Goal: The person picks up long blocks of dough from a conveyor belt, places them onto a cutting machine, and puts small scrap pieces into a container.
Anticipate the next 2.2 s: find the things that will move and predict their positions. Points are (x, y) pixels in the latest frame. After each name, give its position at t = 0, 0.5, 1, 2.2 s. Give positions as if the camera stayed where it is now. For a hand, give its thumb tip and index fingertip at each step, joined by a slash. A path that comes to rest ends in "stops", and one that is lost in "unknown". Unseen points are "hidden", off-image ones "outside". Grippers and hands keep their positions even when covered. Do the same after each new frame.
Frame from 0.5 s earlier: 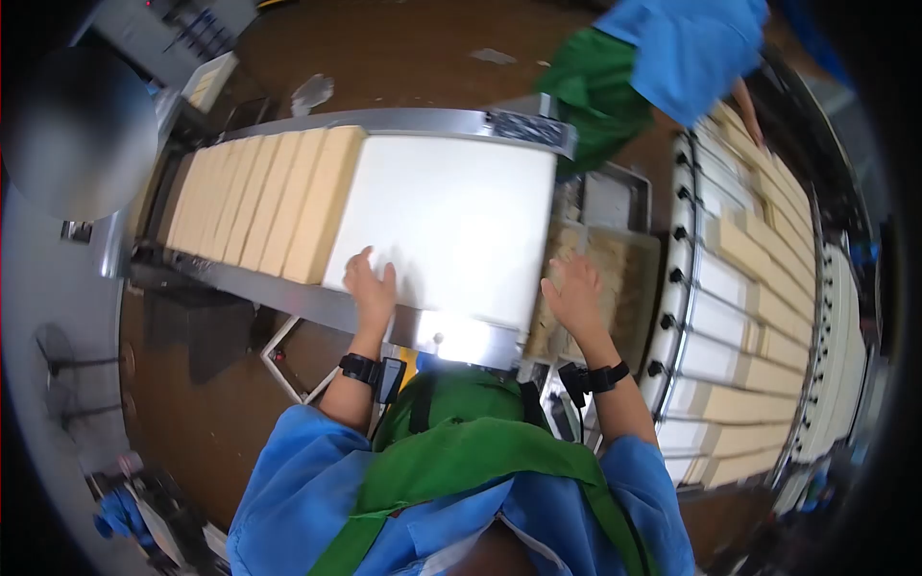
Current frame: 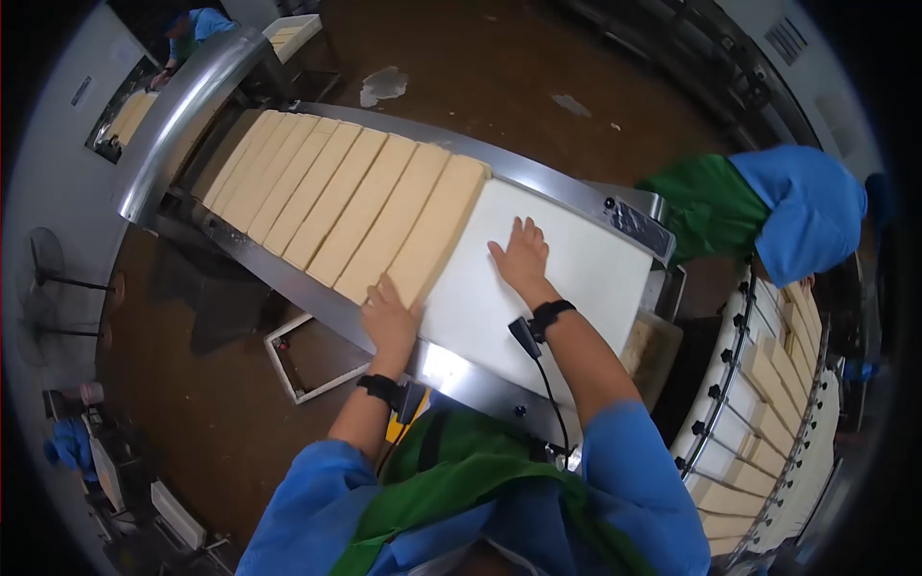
long beige dough block: (435, 235) (439, 240) (609, 332) (735, 432)
left hand: (418, 303)/(381, 275) (427, 310)/(388, 278) (540, 379)/(531, 336) (717, 426)/(737, 402)
right hand: (494, 247)/(517, 220) (454, 191)/(478, 176) (630, 303)/(664, 309) (753, 435)/(747, 440)

